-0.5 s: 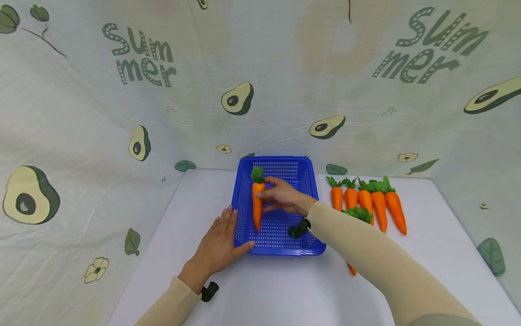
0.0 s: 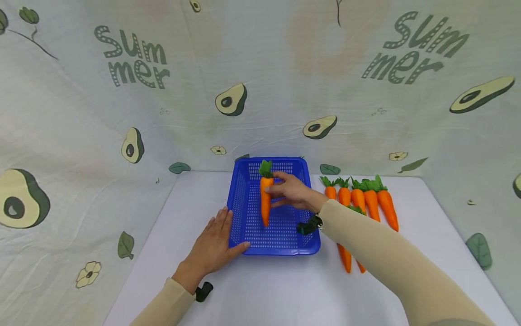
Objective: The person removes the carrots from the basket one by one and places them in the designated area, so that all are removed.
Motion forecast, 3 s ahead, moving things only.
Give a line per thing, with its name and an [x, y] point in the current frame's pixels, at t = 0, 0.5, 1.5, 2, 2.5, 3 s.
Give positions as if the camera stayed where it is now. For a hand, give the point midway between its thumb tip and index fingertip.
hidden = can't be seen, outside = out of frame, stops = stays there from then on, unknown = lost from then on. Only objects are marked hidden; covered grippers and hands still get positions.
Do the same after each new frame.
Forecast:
orange toy carrot with green leaves: [266, 194] [288, 190] [352, 210] [382, 235] [377, 243] [377, 243]
right hand: [267, 186] [291, 180] [357, 199] [386, 223] [382, 232] [381, 232]

